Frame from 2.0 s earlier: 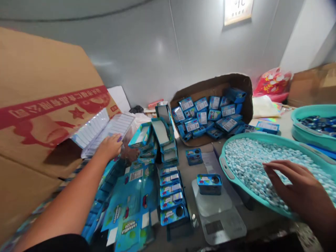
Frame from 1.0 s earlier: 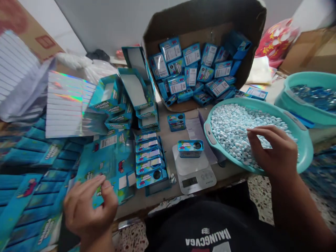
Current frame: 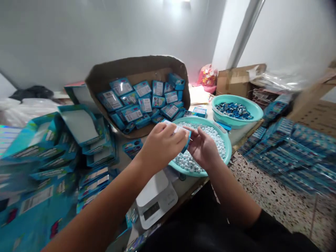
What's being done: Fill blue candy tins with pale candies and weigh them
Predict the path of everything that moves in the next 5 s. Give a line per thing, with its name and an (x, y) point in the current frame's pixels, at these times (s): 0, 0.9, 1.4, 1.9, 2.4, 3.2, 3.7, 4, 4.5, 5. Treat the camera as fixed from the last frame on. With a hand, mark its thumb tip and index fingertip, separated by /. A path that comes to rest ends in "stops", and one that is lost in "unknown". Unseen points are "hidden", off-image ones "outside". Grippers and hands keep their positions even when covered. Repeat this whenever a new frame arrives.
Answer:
blue candy tin: (178, 134) (143, 157) (141, 176) stops
left hand: (181, 141)/(188, 138) (150, 160)/(142, 156) (115, 182)/(113, 182) (106, 201)/(107, 185) (105, 199)/(106, 183) (106, 198)/(106, 183) (105, 199)/(105, 186) stops
right hand: (199, 125)/(184, 128) (191, 140)/(185, 136) (173, 158)/(168, 159) (177, 149)/(174, 149) (142, 178)/(134, 166) (183, 155)/(184, 160) (188, 156)/(185, 160) (188, 157)/(185, 159) (163, 162)/(157, 163) (147, 166)/(136, 163)

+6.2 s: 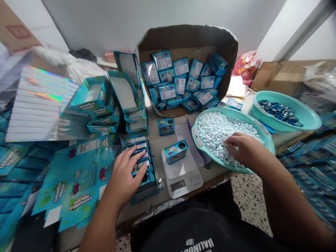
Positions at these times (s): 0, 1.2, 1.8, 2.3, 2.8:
blue candy tin: (176, 152) (176, 152) (176, 152) (176, 152) (173, 161)
left hand: (146, 164)/(145, 152) (146, 163)/(145, 152) (146, 161)/(145, 152) (145, 161)/(145, 152) (136, 162)/(143, 153)
right hand: (228, 145)/(225, 148) (184, 144)/(178, 147) (230, 147)/(227, 144) (219, 150)/(212, 147) (182, 162)/(172, 159)

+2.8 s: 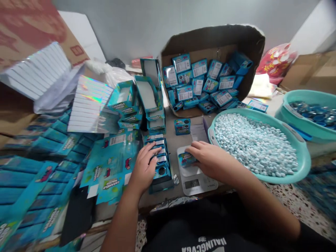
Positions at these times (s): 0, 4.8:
blue candy tin: (188, 159) (161, 177)
left hand: (155, 156)/(161, 149) (194, 182)/(183, 160)
right hand: (197, 160)/(187, 156) (252, 150)/(247, 152)

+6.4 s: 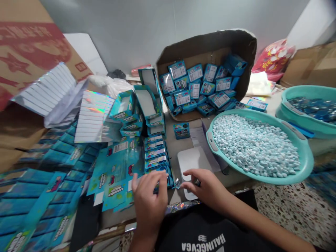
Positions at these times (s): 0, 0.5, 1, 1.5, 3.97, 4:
round blue tin cap: (196, 182) (178, 193) (165, 179) stops
left hand: (165, 176)/(169, 178) (172, 193)/(176, 194) (162, 178)/(151, 183) (162, 178)/(154, 177) (76, 163)/(67, 160) (68, 157)/(59, 155)
right hand: (182, 184)/(183, 177) (181, 199)/(172, 174) (184, 191)/(179, 183) (195, 190)/(189, 186) unknown

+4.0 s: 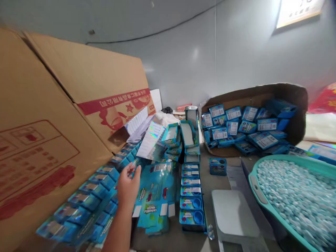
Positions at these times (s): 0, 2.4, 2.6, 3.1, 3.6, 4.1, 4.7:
holographic sticker sheet: (152, 141) (122, 151) (133, 158) (187, 193) (211, 187) (208, 191) (224, 215)
left hand: (139, 166)/(133, 163) (130, 166)/(106, 163) unknown

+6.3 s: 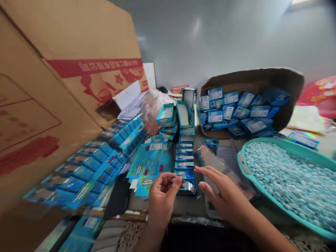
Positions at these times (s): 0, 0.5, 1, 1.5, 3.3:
holographic sticker sheet: (223, 172) (206, 157) (229, 161) (229, 164) (214, 173)
holographic sticker strip: (176, 180) (191, 190) (195, 176) (192, 172) (184, 174)
left hand: (182, 177)/(176, 176) (181, 187)/(179, 188) (187, 171)/(187, 174) (186, 165)/(185, 171) unknown
right hand: (202, 181)/(196, 169) (195, 197)/(194, 191) (203, 171)/(200, 165) (199, 169)/(197, 165) (220, 179)/(220, 172)

